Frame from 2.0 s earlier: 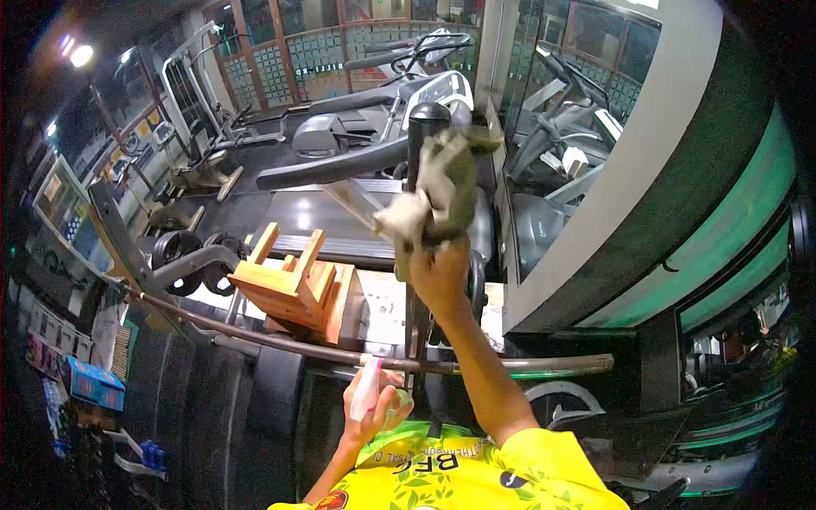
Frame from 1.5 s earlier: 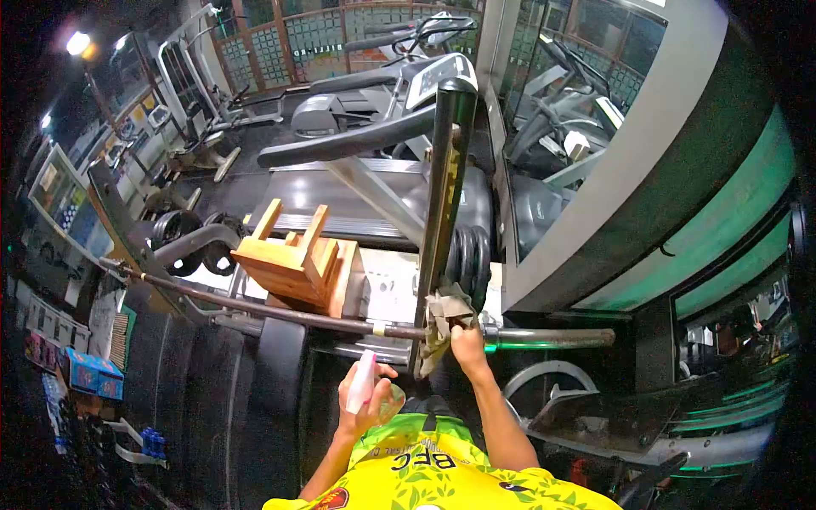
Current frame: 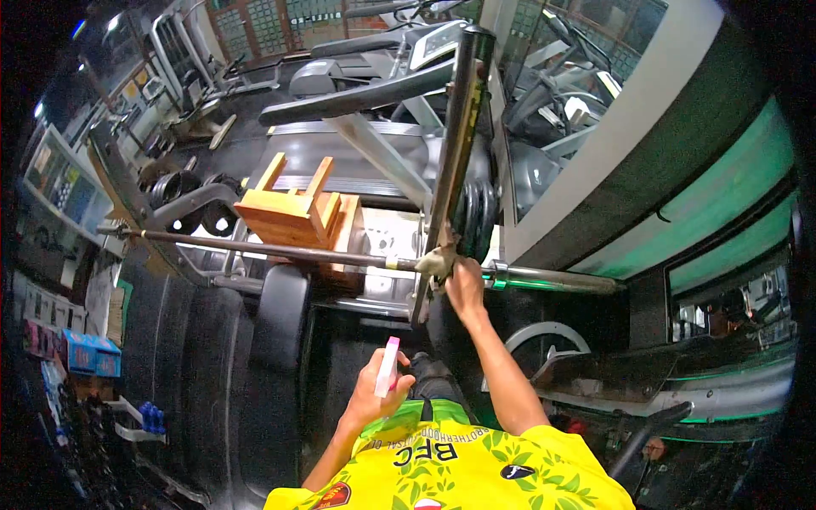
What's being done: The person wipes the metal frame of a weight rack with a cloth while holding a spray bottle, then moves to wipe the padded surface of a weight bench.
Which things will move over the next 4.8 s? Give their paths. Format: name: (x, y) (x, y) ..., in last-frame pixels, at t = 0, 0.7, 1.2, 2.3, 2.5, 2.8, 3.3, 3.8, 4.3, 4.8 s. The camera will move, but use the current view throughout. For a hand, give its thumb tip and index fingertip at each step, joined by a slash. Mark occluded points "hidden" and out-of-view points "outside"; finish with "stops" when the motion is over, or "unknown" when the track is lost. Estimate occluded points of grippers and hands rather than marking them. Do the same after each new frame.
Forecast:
olive-grey cleaning cloth: (437, 264) (470, 289) (510, 266) (511, 285) (502, 259) (548, 276) (507, 262) (595, 272) (599, 280) (513, 269)
spray bottle with pink nozzle: (388, 374) (422, 353) (442, 317) (470, 312) (478, 308) (480, 305) (478, 306) (483, 304) (476, 306) (476, 299)
left hand: (412, 379)/(402, 360) (444, 359)/(438, 342) (462, 322)/(457, 311) (486, 311)/(482, 302) (494, 308)/(491, 300) (496, 305)/(492, 299) (497, 304)/(487, 294) (501, 304)/(494, 294) (495, 304)/(488, 293) (493, 295)/(486, 284)
right hand: (455, 274)/(448, 257) (463, 262)/(468, 264) (518, 281)/(522, 256) (528, 286)/(530, 267) (512, 281)/(512, 267) (567, 290)/(563, 275) (517, 281)/(512, 265) (607, 278)/(605, 267) (602, 298)/(609, 285) (523, 284)/(517, 268)

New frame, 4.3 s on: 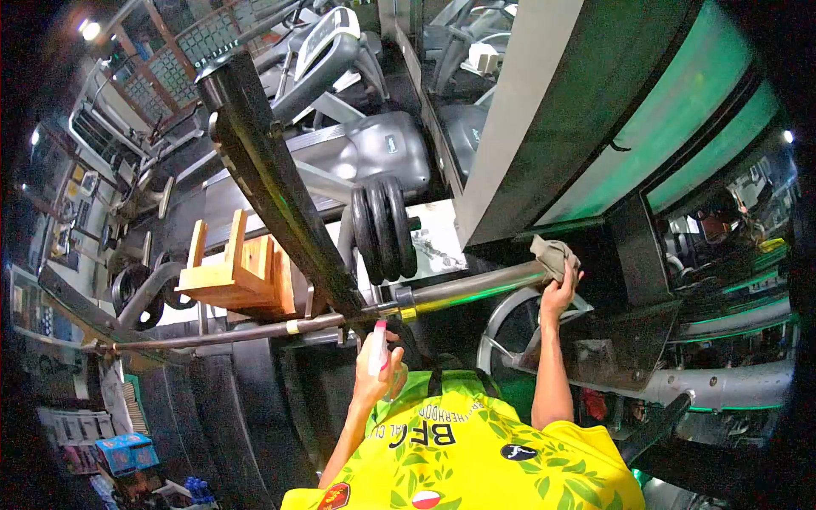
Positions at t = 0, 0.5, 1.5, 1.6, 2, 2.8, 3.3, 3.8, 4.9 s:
olive-grey cleaning cloth: (552, 256) (422, 293) (554, 258) (537, 259) (460, 289) (554, 254) (429, 292) (546, 256) (466, 287)
spray bottle with pink nozzle: (381, 356) (384, 345) (396, 346) (396, 346) (381, 343) (406, 336) (384, 348) (397, 312) (380, 348)
left hand: (403, 348)/(394, 336) (403, 334)/(394, 322) (415, 348)/(405, 316) (413, 347)/(404, 315) (396, 331)/(381, 304) (418, 337)/(415, 313) (402, 341)/(396, 327) (413, 314)/(404, 285) (394, 338)/(389, 318)
right hand: (561, 277)/(565, 260) (440, 306)/(427, 292) (561, 284)/(564, 263) (531, 283)/(525, 261) (475, 288)/(466, 280) (564, 270)/(566, 254) (426, 309)/(415, 295) (565, 241)/(565, 234) (496, 285)/(483, 271)

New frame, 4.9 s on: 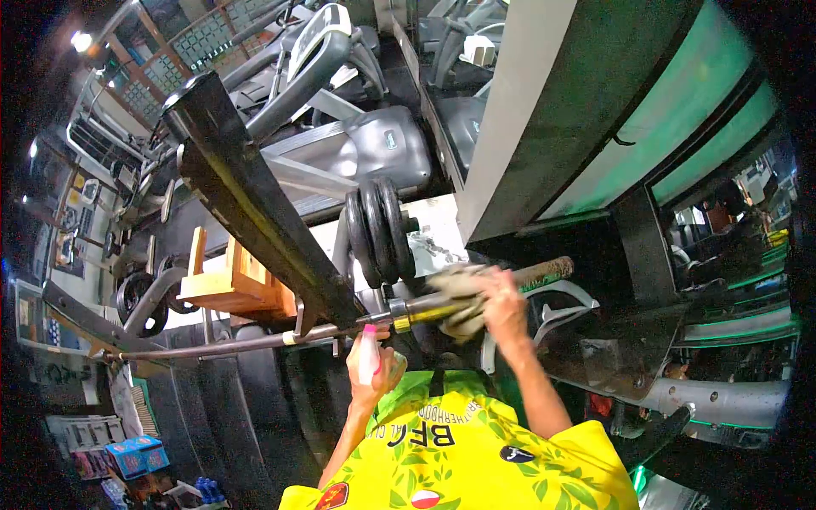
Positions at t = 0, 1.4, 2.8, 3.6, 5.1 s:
olive-grey cleaning cloth: (462, 296) (510, 289) (444, 305) (436, 294) (439, 245)
spray bottle with pink nozzle: (374, 361) (385, 358) (373, 357) (337, 361) (350, 313)
left hand: (387, 351)/(382, 331) (400, 349)/(396, 332) (404, 357)/(379, 333) (367, 357)/(349, 337) (360, 271)/(337, 282)
right hand: (493, 294)/(479, 280) (532, 287)/(516, 270) (469, 293)/(455, 286) (456, 280)/(447, 263) (445, 236)/(433, 223)

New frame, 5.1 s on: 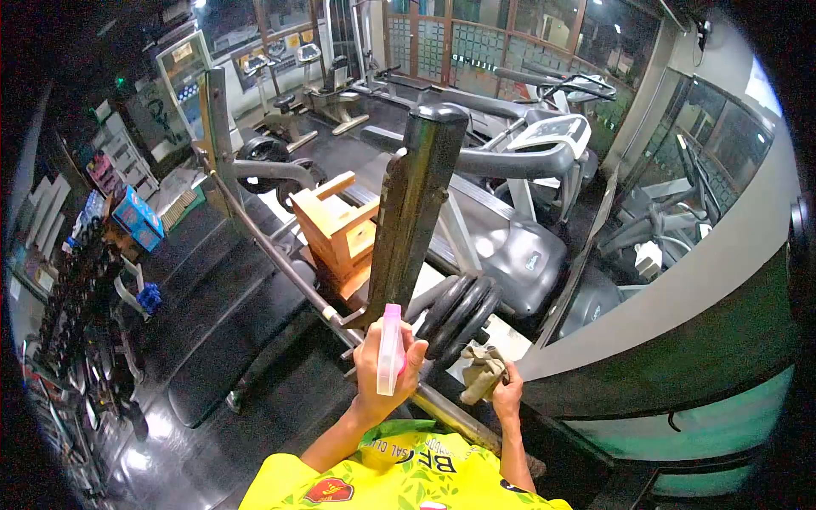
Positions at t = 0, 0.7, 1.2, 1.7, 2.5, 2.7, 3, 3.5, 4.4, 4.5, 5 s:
olive-grey cleaning cloth: (483, 372) (507, 268) (402, 187) (387, 325) (377, 326) (418, 298) (405, 176) (422, 277) (343, 317) (347, 323) (410, 108)
spray bottle with pink nozzle: (391, 356) (395, 363) (369, 388) (365, 387) (346, 373) (348, 376) (356, 380) (359, 382) (335, 399) (338, 401) (358, 394)
left hand: (425, 342)/(405, 332) (434, 357)/(418, 339) (394, 386)/(387, 373) (389, 381)/(379, 365) (362, 360)/(356, 348) (367, 367)/(359, 354) (375, 374)/(369, 361) (383, 378)/(376, 359) (355, 390)/(345, 378) (355, 391)/(346, 380) (383, 386)/(374, 370)
right hand: (493, 371)/(496, 356) (521, 283)/(539, 249) (411, 229)/(408, 203) (405, 334)/(400, 311) (390, 335)/(390, 308) (427, 297)/(436, 272) (400, 199)/(409, 166) (430, 276)/(442, 253) (355, 322)/(347, 306) (364, 327)/(359, 313) (406, 141)/(401, 114)

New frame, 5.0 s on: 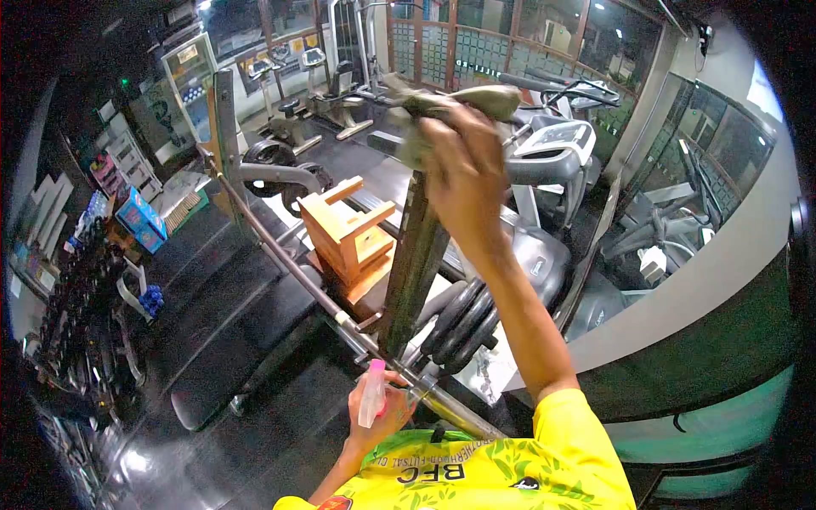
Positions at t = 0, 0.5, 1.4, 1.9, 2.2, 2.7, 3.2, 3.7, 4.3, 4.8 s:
olive-grey cleaning cloth: (440, 115) (459, 111) (455, 250) (436, 287) (422, 326) (482, 132) (454, 217) (423, 187) (433, 306) (421, 222)
spray bottle with pink nozzle: (377, 399) (374, 400) (382, 392) (389, 389) stops
left hand: (402, 390)/(394, 375) (398, 394)/(390, 380) (407, 388)/(398, 373) (413, 386)/(407, 374) (417, 389)/(413, 388) (408, 389)/(400, 378) stops
right hand: (434, 147)/(431, 119) (469, 96)/(464, 78) (457, 231)/(442, 224) (443, 276)/(432, 267) (428, 309)/(421, 302) (489, 145)/(502, 123) (466, 244)/(456, 229) (429, 209)/(432, 182) (444, 300)/(455, 277) (429, 248)/(420, 224)

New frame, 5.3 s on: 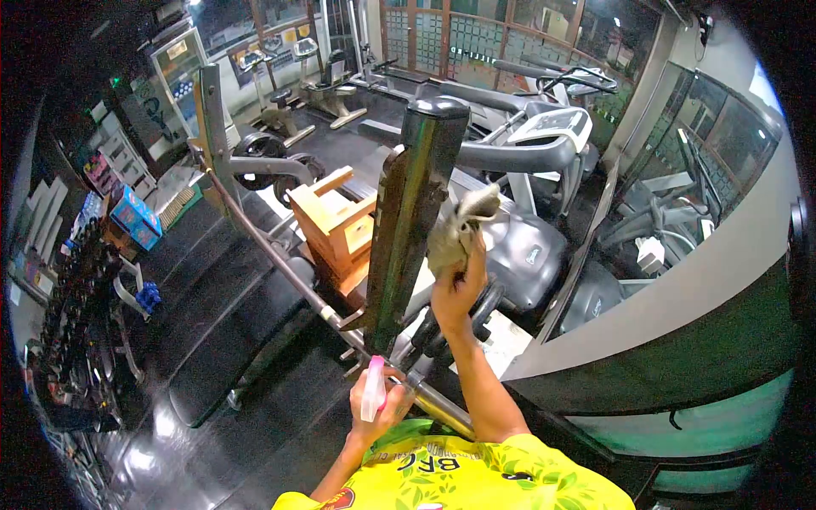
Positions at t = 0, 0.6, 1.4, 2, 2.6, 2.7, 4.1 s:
olive-grey cleaning cloth: (459, 227) (430, 228) (444, 163) (426, 274) (389, 274) (386, 297) (417, 260)
spray bottle with pink nozzle: (377, 394) (382, 390) (377, 405) (394, 392) (380, 391) stops
left hand: (400, 386)/(392, 376) (405, 382)/(399, 375) (400, 396)/(390, 385) (417, 386)/(411, 373) (402, 382)/(396, 370) (398, 383)/(392, 370) (392, 379)/(386, 368)
right hand: (452, 254)/(461, 227) (433, 248)/(442, 220) (445, 194)/(455, 163) (445, 274)/(445, 238) (398, 297)/(383, 279) (398, 319)/(382, 302) (418, 274)/(427, 253)

